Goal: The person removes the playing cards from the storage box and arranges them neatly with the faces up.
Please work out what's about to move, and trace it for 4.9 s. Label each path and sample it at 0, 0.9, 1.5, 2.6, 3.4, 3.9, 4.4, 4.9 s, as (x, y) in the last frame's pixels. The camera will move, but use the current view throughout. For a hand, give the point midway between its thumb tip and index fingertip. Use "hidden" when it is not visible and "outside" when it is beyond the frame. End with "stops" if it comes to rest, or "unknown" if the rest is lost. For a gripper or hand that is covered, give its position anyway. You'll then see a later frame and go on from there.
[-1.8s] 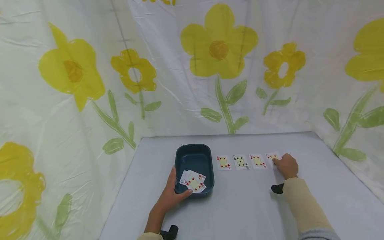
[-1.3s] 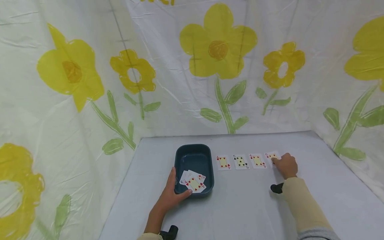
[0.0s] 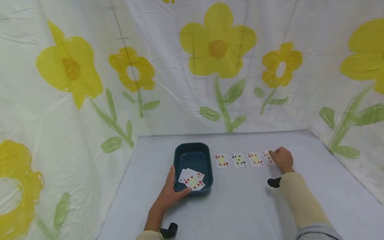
red hearts playing card: (194, 183) (194, 183) (194, 183) (194, 183) (195, 178) (196, 175) (194, 167) (204, 161)
right hand: (271, 155) (221, 139) (198, 147) (189, 175) (191, 172) (193, 169) (193, 162) (204, 157)

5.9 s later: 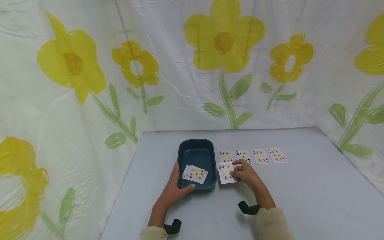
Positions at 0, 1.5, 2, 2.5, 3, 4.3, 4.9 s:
right hand: (229, 169) (233, 175) (233, 175) (229, 167) (223, 154) (196, 151) (193, 171)

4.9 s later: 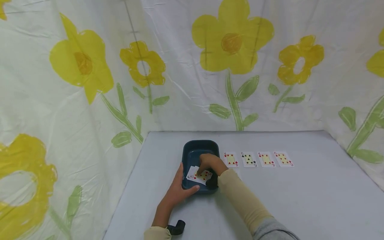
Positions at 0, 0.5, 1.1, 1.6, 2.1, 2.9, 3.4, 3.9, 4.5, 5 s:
red diamonds playing card: (202, 175) (201, 175) (201, 171) (200, 168) (206, 163) (237, 166) (248, 174) (252, 177) stops
right hand: (197, 172) (199, 174) (199, 169) (198, 165) (205, 160) (238, 165) (249, 172) (253, 175) (260, 175) (261, 176)

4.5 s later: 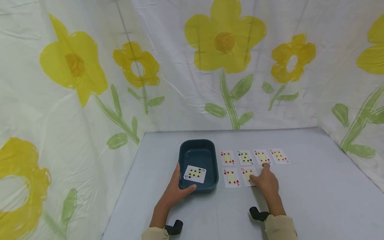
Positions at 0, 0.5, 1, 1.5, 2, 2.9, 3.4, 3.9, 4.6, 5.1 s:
black ten playing card: (195, 174) (195, 174) (195, 174) (195, 174) (195, 174) (195, 174) (194, 171) (195, 167) (197, 164) (198, 160)
right hand: (256, 172) (257, 173) (250, 165) (233, 155) (210, 150) (194, 171) (194, 171) (195, 165) (196, 162) (198, 158)

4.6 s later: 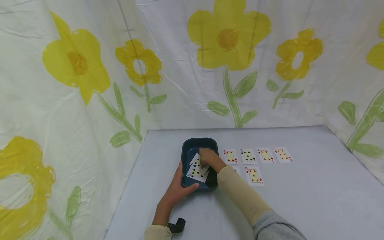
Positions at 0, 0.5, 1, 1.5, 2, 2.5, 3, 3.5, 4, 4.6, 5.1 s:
black ten playing card: (200, 163) (200, 159) (215, 155) (240, 157) (260, 165) (267, 170) (271, 172) stops
right hand: (198, 161) (200, 156) (217, 153) (241, 156) (261, 164) (269, 169) (276, 172) (277, 172) (277, 173) (277, 172) (269, 162)

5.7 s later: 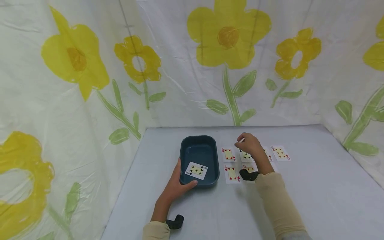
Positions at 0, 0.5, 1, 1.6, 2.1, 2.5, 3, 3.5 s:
right hand: (235, 143) (209, 145) (199, 155) (194, 165) (195, 169) (195, 166) (195, 165) (197, 160)

